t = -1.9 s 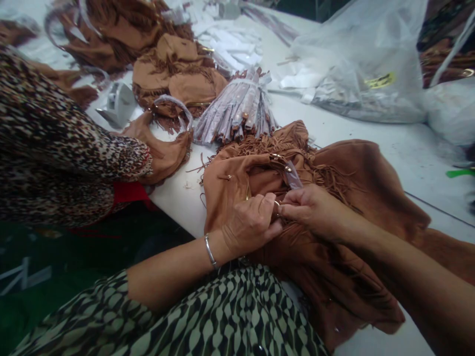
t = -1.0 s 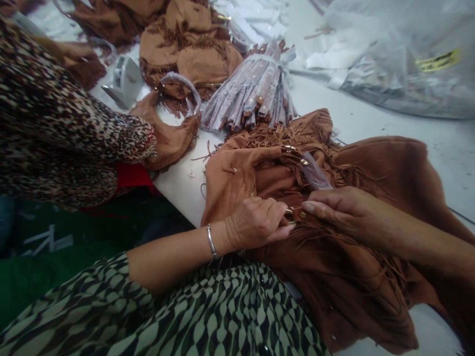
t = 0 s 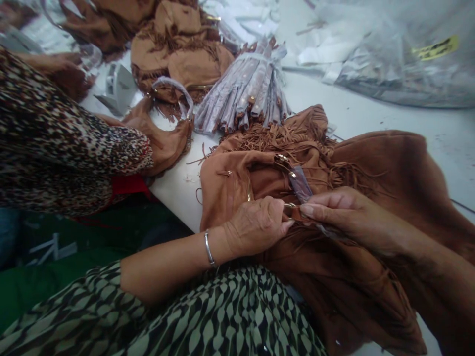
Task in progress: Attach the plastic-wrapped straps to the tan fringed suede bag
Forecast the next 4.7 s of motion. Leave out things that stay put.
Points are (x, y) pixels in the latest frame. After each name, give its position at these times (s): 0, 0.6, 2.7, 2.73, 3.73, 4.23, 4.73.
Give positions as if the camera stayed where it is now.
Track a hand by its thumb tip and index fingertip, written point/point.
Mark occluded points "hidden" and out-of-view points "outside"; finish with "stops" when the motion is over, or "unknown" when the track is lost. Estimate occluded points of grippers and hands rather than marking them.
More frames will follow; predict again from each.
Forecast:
tan fringed suede bag: (281, 196) (278, 207) (170, 55) stops
plastic-wrapped strap: (304, 192) (323, 233) (161, 2) stops
tan fringed suede bag: hidden hidden (312, 215) (312, 215) (294, 194) (312, 220) (310, 213)
left hand: (288, 221)/(277, 214) (287, 235)/(286, 231) (273, 96)/(264, 90) (277, 120)/(269, 119) (230, 184)/(237, 178) (200, 199)/(220, 195) (256, 269)/(261, 267)

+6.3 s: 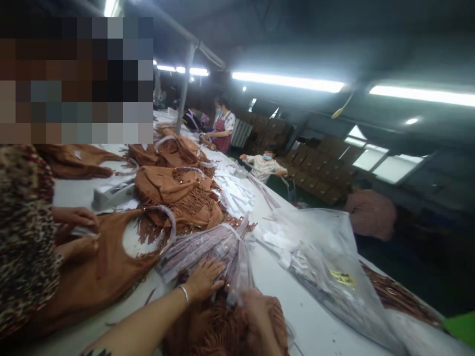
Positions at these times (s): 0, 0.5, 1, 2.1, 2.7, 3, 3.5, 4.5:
tan fringed suede bag: (226, 331) (226, 331) (226, 331) (226, 331) (226, 331) (226, 331) (226, 331) outside
plastic-wrapped strap: hidden (239, 262) (245, 273) (290, 331) outside hidden hidden hidden
left hand: (222, 285)/(226, 269) (230, 250)/(227, 249) (241, 230)/(242, 230) outside unknown

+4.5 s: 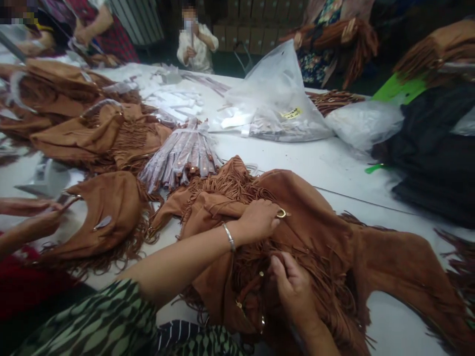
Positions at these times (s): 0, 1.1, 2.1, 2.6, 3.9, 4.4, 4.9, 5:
tan fringed suede bag: (252, 262) (251, 266) (247, 267) (247, 268) (241, 252) (246, 258) (249, 263) (250, 265)
plastic-wrapped strap: (273, 282) (252, 294) (253, 271) (255, 278) hidden hidden (250, 245) (247, 239)
left hand: (277, 222)/(276, 217) (246, 228)/(242, 218) (237, 229)/(239, 209) (244, 229)/(244, 208) (230, 200)/(232, 187) (224, 200)/(225, 187) (226, 204)/(224, 193) (227, 205)/(224, 195)
right hand: (271, 262)/(266, 260) (253, 235)/(262, 235) (242, 214)/(250, 221) (254, 218)/(256, 227) (203, 251)/(214, 242) (205, 254)/(207, 253) (237, 200)/(241, 208) (234, 193)/(240, 202)

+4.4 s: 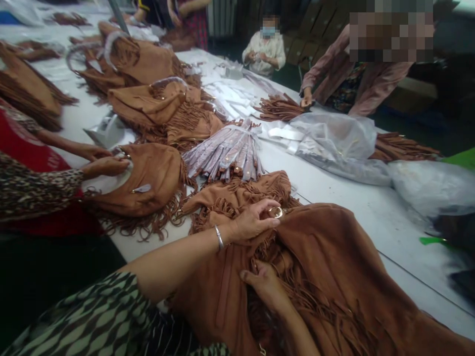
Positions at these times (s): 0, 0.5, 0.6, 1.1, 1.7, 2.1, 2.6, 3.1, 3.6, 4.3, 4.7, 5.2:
tan fringed suede bag: (260, 282) (258, 271) (257, 273) (251, 268) (253, 271) (252, 269) (252, 267) (252, 265) (251, 262) (253, 266) (257, 274) (252, 264)
plastic-wrapped strap: hidden (298, 285) (296, 277) (279, 266) (281, 268) (278, 268) (278, 267) (276, 264) (278, 260) (275, 265) (281, 271) (283, 265)
left hand: (279, 222)/(281, 207) (274, 224)/(273, 211) (275, 226)/(273, 213) (273, 231)/(273, 218) (274, 236)/(274, 220) (272, 232)/(275, 219) (272, 232)/(274, 219) (271, 230)/(275, 218) (267, 219)/(269, 224) (267, 215)/(272, 212) (273, 228)/(276, 215) (271, 228)/(271, 219)
right hand: (241, 270)/(239, 268) (290, 226)/(287, 235) (288, 218)/(289, 228) (274, 214)/(275, 221) (275, 215)/(277, 223) (274, 215)/(277, 223) (275, 214)/(278, 222) (273, 213)/(276, 221) (275, 217)/(277, 223) (270, 219)/(276, 225) (272, 220)/(281, 227) (281, 205)/(279, 222)

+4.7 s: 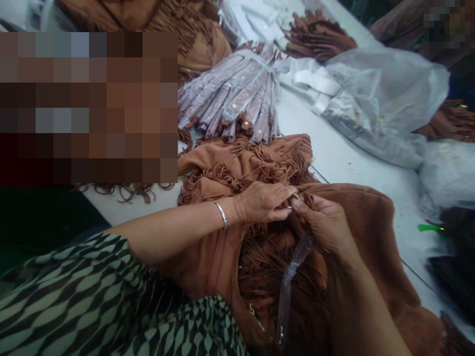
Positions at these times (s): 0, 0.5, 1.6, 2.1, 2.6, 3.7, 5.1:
plastic-wrapped strap: (294, 265) (293, 253) (278, 242) (281, 240) (284, 246) (308, 275) (295, 270)
left hand: (288, 208)/(294, 193) (285, 208)/(285, 196) (279, 208)/(278, 199) (278, 200)/(275, 203) (277, 199)/(275, 202) (293, 217)/(280, 204) (286, 224)/(276, 211)
right hand: (292, 201)/(300, 210) (304, 181)/(295, 201) (282, 186)/(291, 201) (281, 191)/(290, 204) (278, 199)/(285, 208) (293, 202)/(306, 220) (288, 214)/(293, 235)

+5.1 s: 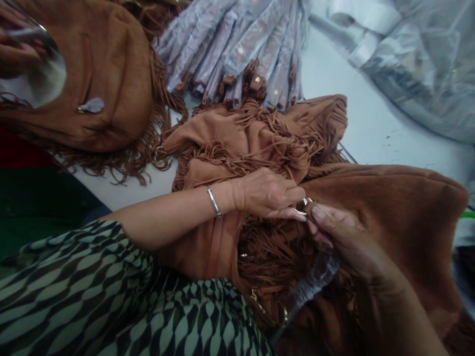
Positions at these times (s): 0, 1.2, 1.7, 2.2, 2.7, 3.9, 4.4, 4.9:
tan fringed suede bag: (261, 247) (270, 232) (266, 245) (266, 245) (266, 245) (269, 261) (270, 285) (266, 261)
plastic-wrapped strap: (315, 279) (340, 236) (356, 250) outside outside (402, 310) hidden (402, 335)
left hand: (305, 220)/(292, 200) (335, 163)/(319, 160) (246, 292)/(248, 279) outside/(321, 324) outside/(330, 337) (287, 347)/(279, 307) outside/(279, 350) outside/(268, 308)
right hand: (310, 209)/(313, 232) (393, 206)/(374, 200) (318, 301)/(306, 283) outside/(366, 339) unknown

